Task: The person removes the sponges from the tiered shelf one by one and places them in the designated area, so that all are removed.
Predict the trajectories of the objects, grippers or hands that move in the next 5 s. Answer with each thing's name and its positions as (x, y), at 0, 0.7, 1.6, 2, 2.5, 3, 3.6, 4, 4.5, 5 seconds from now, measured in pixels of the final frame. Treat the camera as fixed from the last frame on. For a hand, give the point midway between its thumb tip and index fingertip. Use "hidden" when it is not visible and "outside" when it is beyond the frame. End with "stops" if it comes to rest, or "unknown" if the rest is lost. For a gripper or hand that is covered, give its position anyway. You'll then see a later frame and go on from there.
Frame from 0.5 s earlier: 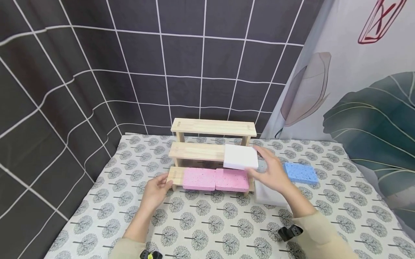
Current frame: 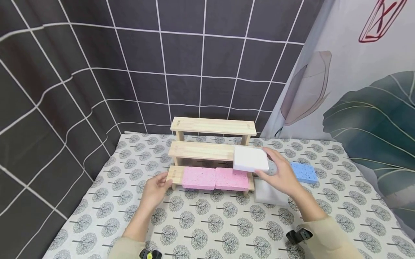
white sponge: (251, 159) (264, 164) (285, 173) (293, 179) (308, 188) (310, 194) stops
right hand: (263, 160) (276, 164) (297, 175) (306, 182) (321, 190) (322, 196) (321, 185) (309, 177) (286, 174) (268, 174)

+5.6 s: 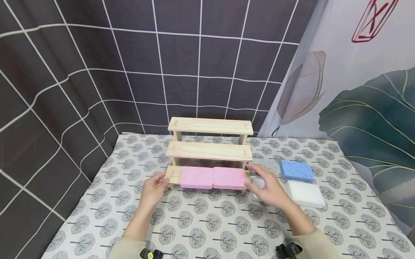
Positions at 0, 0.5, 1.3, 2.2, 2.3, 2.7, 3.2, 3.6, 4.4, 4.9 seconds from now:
pink sponge: (230, 178) (229, 178) (233, 179) (260, 195) (262, 197) (270, 211) (272, 218) stops
right hand: (250, 174) (241, 178) (245, 180) (272, 199) (275, 201) (282, 214) (281, 220) (264, 198) (222, 179) (215, 179)

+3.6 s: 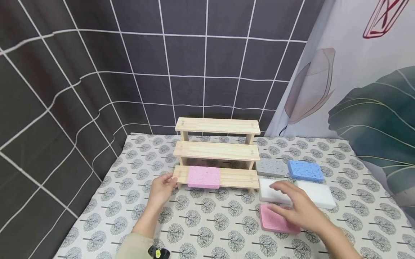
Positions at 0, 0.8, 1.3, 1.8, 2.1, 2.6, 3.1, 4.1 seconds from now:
pink sponge: (204, 177) (204, 177) (204, 177) (204, 177) (204, 176) (210, 181) (223, 182) (250, 188)
right hand: (272, 198) (229, 179) (222, 179) (214, 178) (211, 177) (218, 181) (232, 183) (260, 189)

